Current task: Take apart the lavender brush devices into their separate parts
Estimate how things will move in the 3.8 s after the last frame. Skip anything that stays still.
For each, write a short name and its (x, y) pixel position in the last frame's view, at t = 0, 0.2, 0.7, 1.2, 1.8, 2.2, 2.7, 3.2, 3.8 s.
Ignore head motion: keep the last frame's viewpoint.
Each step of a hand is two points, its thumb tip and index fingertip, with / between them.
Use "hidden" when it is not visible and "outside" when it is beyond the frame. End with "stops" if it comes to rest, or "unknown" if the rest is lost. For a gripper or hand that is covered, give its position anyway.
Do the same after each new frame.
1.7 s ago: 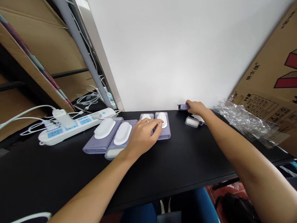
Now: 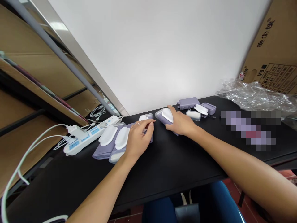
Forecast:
lavender perforated brush housing: (166, 120) (160, 114) (151, 136) (159, 141) (159, 136) (160, 137) (159, 137) (158, 138) (160, 139)
clear plastic cap: (158, 115) (149, 102) (158, 112) (166, 115) (192, 95) (192, 98) (193, 102) stops
small white lint roller: hidden hidden (157, 113) (160, 113) (163, 113) (164, 114) (162, 114) (162, 114) (168, 115)
lavender base cap: (165, 130) (168, 127) (148, 158) (154, 160) stops
white bristle brush head: (168, 115) (165, 106) (164, 132) (171, 141) (171, 134) (171, 134) (170, 135) (170, 136) (173, 138)
left hand: (152, 123)/(156, 122) (149, 119)/(149, 113) (157, 127)/(155, 111) (169, 136)/(163, 115) (164, 131)/(158, 115) (167, 133)/(159, 115) (162, 132)/(161, 116) (161, 131)/(161, 117) (162, 134)/(163, 118)
right hand: (166, 125)/(169, 106) (158, 118)/(165, 98) (162, 106)/(161, 102) (155, 118)/(157, 116) (185, 97)/(191, 90) (183, 97)/(188, 92) (160, 111)/(155, 108) (162, 116)/(159, 117) (165, 120)/(162, 119)

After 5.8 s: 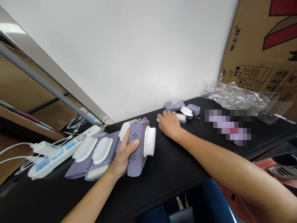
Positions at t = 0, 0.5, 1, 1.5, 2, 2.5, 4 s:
lavender perforated brush housing: (137, 145) (129, 146) (103, 140) (108, 141) (109, 143) (104, 142) (113, 133)
small white lint roller: (159, 120) (162, 119) (166, 118) stops
lavender base cap: (135, 170) (132, 173) (124, 149) (129, 145) (130, 151) (128, 154) (146, 120)
white bristle brush head: (150, 141) (143, 140) (108, 125) (106, 131) (107, 137) (100, 137) (109, 124)
left hand: (138, 137)/(139, 122) (125, 134)/(129, 119) (81, 129)/(92, 122) (67, 126)/(103, 119) (70, 130)/(104, 122) (58, 130)/(102, 122) (94, 131)/(81, 141)
right hand: (161, 122)/(160, 118) (160, 114)/(161, 112) (131, 133)/(128, 159) (127, 146)/(127, 151) (126, 154)/(126, 152) (124, 155)/(126, 153) (143, 117)/(148, 125)

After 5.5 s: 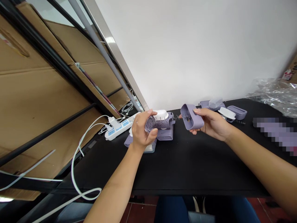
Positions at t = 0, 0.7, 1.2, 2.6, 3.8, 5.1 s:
lavender perforated brush housing: (161, 123) (161, 123) (161, 123) (161, 123) (161, 123) (172, 123)
lavender base cap: (191, 117) (210, 89) (216, 90) (219, 92) (218, 99) (212, 112)
metal coil spring: (179, 117) (183, 82) (196, 82) (183, 123) (213, 133) (213, 133)
small lavender slotted plate: (150, 123) (168, 77) (215, 127) stops
white bristle brush head: (161, 115) (161, 115) (161, 115) (161, 115) (161, 115) (170, 117)
left hand: (156, 131)/(150, 111) (152, 125)/(160, 114) (212, 142)/(210, 118) (189, 124)/(188, 125) (197, 134)/(196, 137) (172, 115)/(171, 112)
right hand: (192, 110)/(186, 121) (207, 100)/(206, 83) (211, 97)/(214, 86) (214, 100)/(217, 89) (216, 103)/(215, 94) (180, 129)/(179, 113)

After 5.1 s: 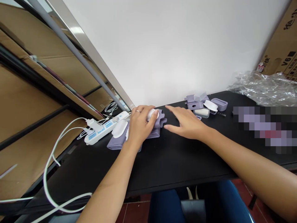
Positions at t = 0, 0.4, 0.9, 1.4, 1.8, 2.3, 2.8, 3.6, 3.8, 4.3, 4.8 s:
lavender perforated brush housing: (156, 120) (163, 124) (155, 116) (162, 126) (160, 121) (167, 130) (167, 133) (169, 133) (168, 132) (162, 133) (151, 130)
white bristle brush head: (153, 114) (166, 122) (170, 119) (176, 121) (172, 112) (174, 115) (176, 118) (174, 118) (173, 118) (172, 118) (165, 124)
left hand: (156, 111)/(156, 108) (156, 114)/(161, 108) (168, 127)/(155, 104) (175, 132)/(155, 107) (175, 136)/(149, 104) (185, 147)/(157, 114) (184, 154)/(157, 118) (185, 157)/(159, 117) (185, 154)/(157, 115) (179, 161)/(154, 116) (167, 164)/(145, 114)
right hand: (166, 126)/(164, 109) (167, 133)/(163, 111) (167, 132)/(160, 102) (169, 125)/(160, 111) (167, 112)/(159, 106) (171, 112)/(163, 122) (172, 114)/(162, 121) (170, 114)/(161, 121) (167, 114)/(163, 122) (164, 117)/(159, 123) (163, 138)/(153, 119)

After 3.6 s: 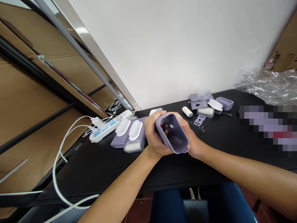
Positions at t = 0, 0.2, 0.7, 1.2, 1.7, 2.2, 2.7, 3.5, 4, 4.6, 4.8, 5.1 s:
lavender perforated brush housing: (172, 133) (172, 131) (164, 132) (154, 130) (156, 130) (158, 132) (158, 133) (158, 134) (158, 131) (163, 130) stops
white bristle brush head: (177, 118) (176, 118) (175, 118) (168, 123) (170, 124) (171, 124) (172, 126) (173, 125) (204, 79) (205, 95) (204, 97) (201, 99)
left hand: (189, 158)/(162, 117) (188, 154)/(161, 115) (183, 162)/(157, 115) (170, 165)/(148, 113) (172, 162)/(151, 114) (173, 167)/(153, 115) (172, 169)/(152, 114) (175, 169)/(155, 113) (176, 165)/(155, 113) (178, 161)/(159, 112) (179, 159)/(161, 114) (178, 158)/(161, 113)
right hand: (173, 113)/(164, 120) (170, 113)/(166, 121) (167, 116)/(162, 122) (166, 137)/(156, 118) (167, 136)/(158, 120) (168, 137)/(160, 122) (169, 137)/(161, 122) (171, 135)/(163, 120) (199, 90)/(200, 81) (202, 97)/(206, 94) (202, 99)/(206, 96) (204, 97)/(207, 95)

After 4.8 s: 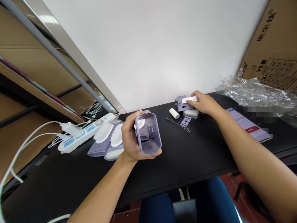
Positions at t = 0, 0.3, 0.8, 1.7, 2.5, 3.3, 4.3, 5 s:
lavender perforated brush housing: (148, 133) (148, 133) (143, 118) (158, 103) (160, 106) stops
lavender perforated brush housing: (143, 129) (143, 129) (143, 129) (143, 129) (135, 129) (152, 129) (156, 128) (157, 128)
clear plastic cap: hidden hidden hidden hidden hidden (141, 126) (159, 109) (165, 109)
left hand: (164, 162)/(146, 116) (164, 161)/(145, 115) (128, 121)/(136, 105) (121, 111)/(115, 101) (106, 110)/(105, 105) (130, 110)/(135, 108) (165, 123)/(159, 109) (169, 128)/(161, 112)
right hand: (187, 101)/(191, 98) (190, 99)/(192, 97) (155, 126)/(154, 107) (167, 107)/(163, 96) (131, 129)/(133, 119) (159, 139)/(155, 116) (158, 109)/(157, 96) (159, 106)/(161, 99)

